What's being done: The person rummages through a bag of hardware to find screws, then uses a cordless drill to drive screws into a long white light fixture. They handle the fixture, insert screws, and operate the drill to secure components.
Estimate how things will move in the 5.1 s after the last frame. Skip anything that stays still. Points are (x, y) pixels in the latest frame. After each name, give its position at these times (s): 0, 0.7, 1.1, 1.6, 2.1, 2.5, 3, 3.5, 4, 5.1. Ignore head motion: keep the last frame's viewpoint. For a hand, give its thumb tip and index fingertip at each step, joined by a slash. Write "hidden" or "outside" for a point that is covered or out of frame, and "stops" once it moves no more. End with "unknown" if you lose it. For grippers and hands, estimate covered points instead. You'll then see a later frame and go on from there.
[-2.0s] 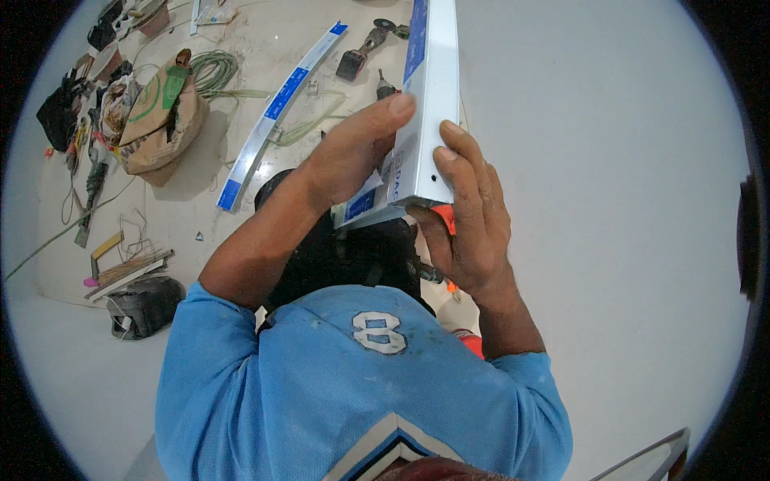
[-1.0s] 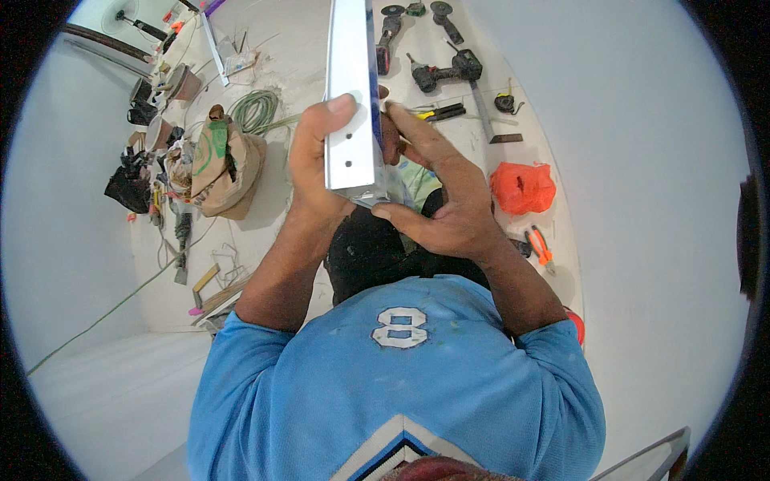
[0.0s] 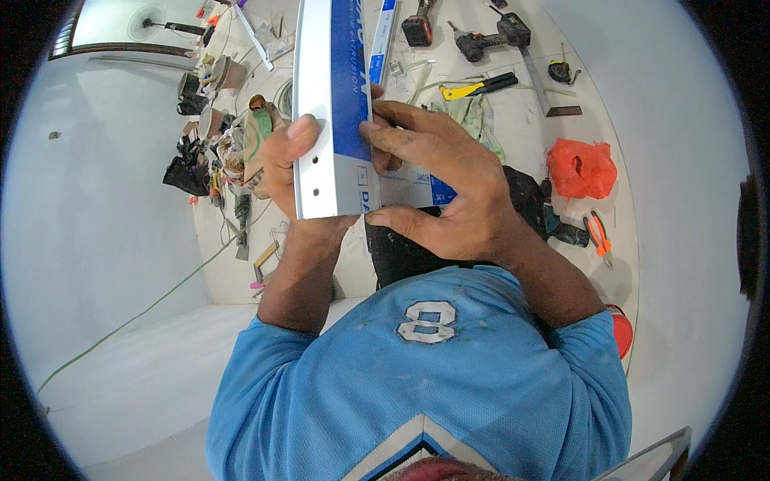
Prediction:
long white L-shaped metal fixture with blue film: (330, 101) (334, 91) (340, 68) (327, 50) (331, 58) (350, 68) (290, 86) (344, 85) (364, 39) (366, 22)
left hand: (279, 128)/(357, 77) (296, 117)/(362, 86) (328, 100)/(373, 89) (361, 98)/(393, 86) (344, 119)/(350, 99) (294, 105)/(375, 76) (260, 140)/(289, 107) (305, 106)/(369, 100) (351, 72)/(414, 64) (384, 67)/(415, 70)
right hand: (382, 220)/(369, 131) (378, 209)/(373, 122) (390, 195)/(332, 147) (373, 192)/(320, 151) (365, 190)/(320, 170) (503, 196)/(514, 173) (610, 228)/(611, 230) (618, 173)/(622, 167) (401, 72)/(377, 36) (385, 88)/(348, 80)

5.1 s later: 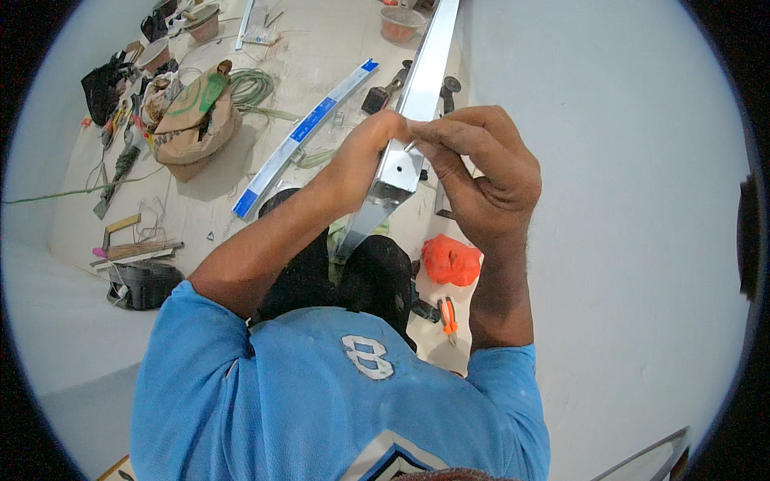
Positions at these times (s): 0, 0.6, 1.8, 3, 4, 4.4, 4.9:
long white L-shaped metal fixture with blue film: (420, 96) (420, 85) (420, 90) (409, 109) (387, 103) (384, 104) (393, 110)
small silver screw: (409, 146) (408, 141) (398, 132) (376, 143) (357, 139) (349, 139) (376, 144)
left hand: (407, 131)/(418, 145) (404, 118)/(424, 133) (403, 112)/(417, 134) (383, 114)/(416, 134) (364, 112)/(377, 125) (354, 126)/(361, 117) (400, 125)/(428, 73)
right hand: (424, 150)/(422, 132) (427, 147)/(421, 132) (398, 199)/(425, 174) (403, 295)/(413, 284) (382, 157)/(358, 140) stops

